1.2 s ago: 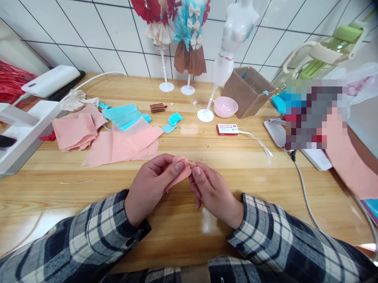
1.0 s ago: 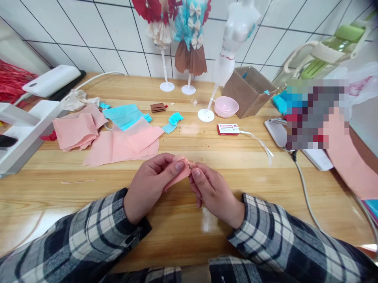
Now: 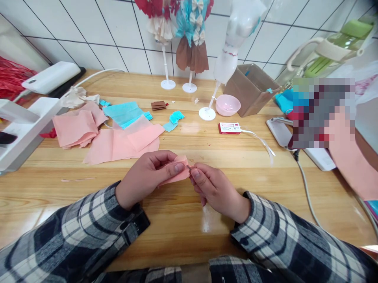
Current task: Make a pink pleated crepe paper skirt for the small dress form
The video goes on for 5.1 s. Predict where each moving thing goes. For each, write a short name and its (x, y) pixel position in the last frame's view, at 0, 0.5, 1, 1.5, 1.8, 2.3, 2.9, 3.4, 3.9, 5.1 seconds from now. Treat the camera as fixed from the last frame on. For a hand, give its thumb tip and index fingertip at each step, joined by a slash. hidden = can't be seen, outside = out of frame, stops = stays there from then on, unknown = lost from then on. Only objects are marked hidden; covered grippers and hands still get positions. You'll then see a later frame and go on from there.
small folded pink crepe paper piece: (180, 171) (175, 173) (174, 176) (174, 174) (174, 174) (178, 170) (178, 172) (180, 170) stops
small black thread snips: (191, 170) (187, 174) (185, 178) (186, 176) (186, 176) (189, 169) (190, 170) (190, 168) (190, 168) (192, 166)
left hand: (186, 165)/(183, 170) (182, 169)/(179, 170) (179, 173)/(176, 175) (180, 170)/(176, 175) (181, 170)/(176, 175) (184, 164)/(180, 169) (184, 166)/(182, 170) (186, 164)/(181, 169) (187, 164)/(183, 169) (188, 162)/(185, 168)
right hand: (193, 170)/(196, 186) (188, 173)/(196, 189) (184, 178)/(198, 193) (185, 176)/(196, 190) (185, 176)/(196, 190) (190, 169)/(194, 184) (190, 169)/(193, 186) (190, 169)/(192, 184) (190, 168)/(192, 182) (192, 167)/(188, 180)

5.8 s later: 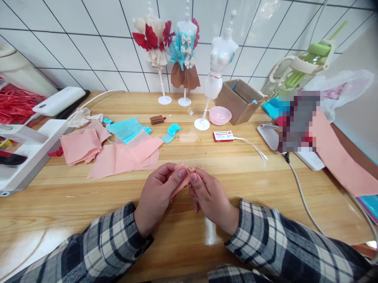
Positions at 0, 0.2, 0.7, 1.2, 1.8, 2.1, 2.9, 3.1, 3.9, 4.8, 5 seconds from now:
small folded pink crepe paper piece: (182, 179) (182, 179) (178, 180) (177, 178) (179, 180) (178, 180) (173, 185) (174, 183) (181, 180) stops
small black thread snips: (191, 174) (191, 173) (189, 175) (188, 178) (189, 177) (188, 178) (184, 185) (185, 182) (190, 173) (190, 176) (190, 177)
left hand: (186, 171)/(185, 173) (186, 170)/(186, 173) (182, 173)/(180, 170) (182, 173)/(179, 180) (186, 174)/(182, 182) (184, 173)/(181, 179) (180, 181)/(178, 183) (181, 179)/(178, 182) (185, 169)/(184, 173) (184, 170)/(184, 174) (182, 171)/(183, 175)
right hand: (191, 175)/(188, 187) (191, 175)/(189, 187) (191, 176)/(196, 191) (189, 178)/(192, 191) (189, 177)/(193, 192) (188, 178)/(193, 193) (182, 186)/(196, 198) (184, 183)/(196, 196) (190, 176)/(192, 189) (192, 176)/(189, 191) (192, 176)/(189, 193)

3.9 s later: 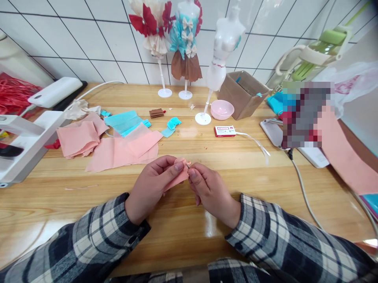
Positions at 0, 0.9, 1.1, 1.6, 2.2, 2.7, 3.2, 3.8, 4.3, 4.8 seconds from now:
left hand: (185, 164)/(183, 167) (183, 164)/(183, 168) (181, 165)/(182, 169) (179, 163)/(180, 167) (184, 170)/(183, 172) (186, 170)/(183, 174) (184, 169)/(183, 172) (186, 170)/(184, 174) (185, 170)/(183, 173) (183, 173)/(181, 174)

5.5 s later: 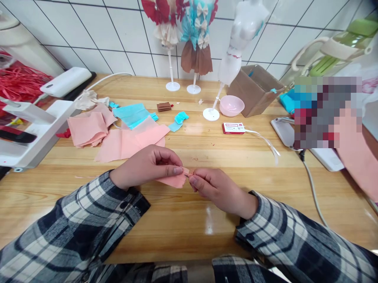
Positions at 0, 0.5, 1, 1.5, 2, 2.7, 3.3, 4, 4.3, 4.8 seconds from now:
small folded pink crepe paper piece: (178, 178) (183, 171) (188, 168) (188, 168) (190, 172) stops
small black thread snips: (189, 177) (194, 167) (198, 165) stops
left hand: (183, 173)/(182, 174) (190, 164)/(187, 167) (194, 160)/(190, 163) (196, 161)/(192, 162) (197, 163)/(193, 166) (193, 162)/(194, 163) (195, 162)/(196, 161) (190, 161)/(189, 162) (191, 162)/(190, 163) (193, 163)/(192, 165)
right hand: (188, 179)/(198, 193) (194, 168)/(198, 183) (197, 166)/(197, 179) (197, 166)/(198, 181) (198, 165)/(198, 180) (199, 167)/(198, 180) (200, 167)/(194, 177) (200, 168)/(198, 182) stops

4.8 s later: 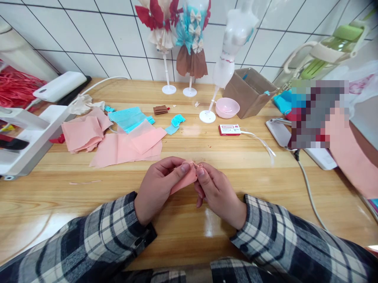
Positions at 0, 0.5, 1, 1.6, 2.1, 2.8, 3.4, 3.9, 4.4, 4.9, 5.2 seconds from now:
small black thread snips: (197, 168) (198, 168) (198, 168) (198, 165) (197, 170) (196, 171) (196, 171) (196, 170) (198, 166) (210, 167) (219, 154)
right hand: (197, 169)/(194, 183) (198, 169)/(194, 182) (197, 169)/(194, 182) (203, 162)/(198, 178) (198, 167)/(197, 183) (198, 169)/(197, 183) (196, 170)/(199, 183) (196, 168)/(200, 184) (198, 165)/(202, 179) (194, 172)/(192, 171) (208, 156)/(209, 142)

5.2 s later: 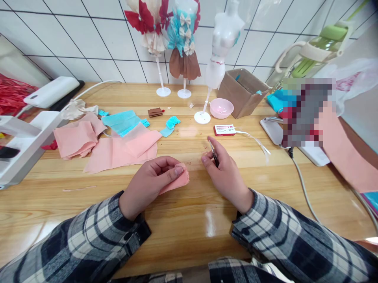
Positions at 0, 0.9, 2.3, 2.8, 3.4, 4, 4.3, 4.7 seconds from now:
small black thread snips: (214, 155) (192, 172) (191, 171) (203, 171) (197, 164) (191, 171) stops
left hand: (186, 169)/(182, 172) (186, 170)/(182, 172) (187, 170)/(183, 170) (191, 177)/(184, 177) (188, 171)/(182, 184) (188, 174)/(185, 181) stops
right hand: (203, 157)/(204, 143) (192, 169)/(192, 185) (191, 169)/(192, 186) (186, 177)/(190, 174) (201, 159)/(196, 175) (191, 169)/(198, 184) stops

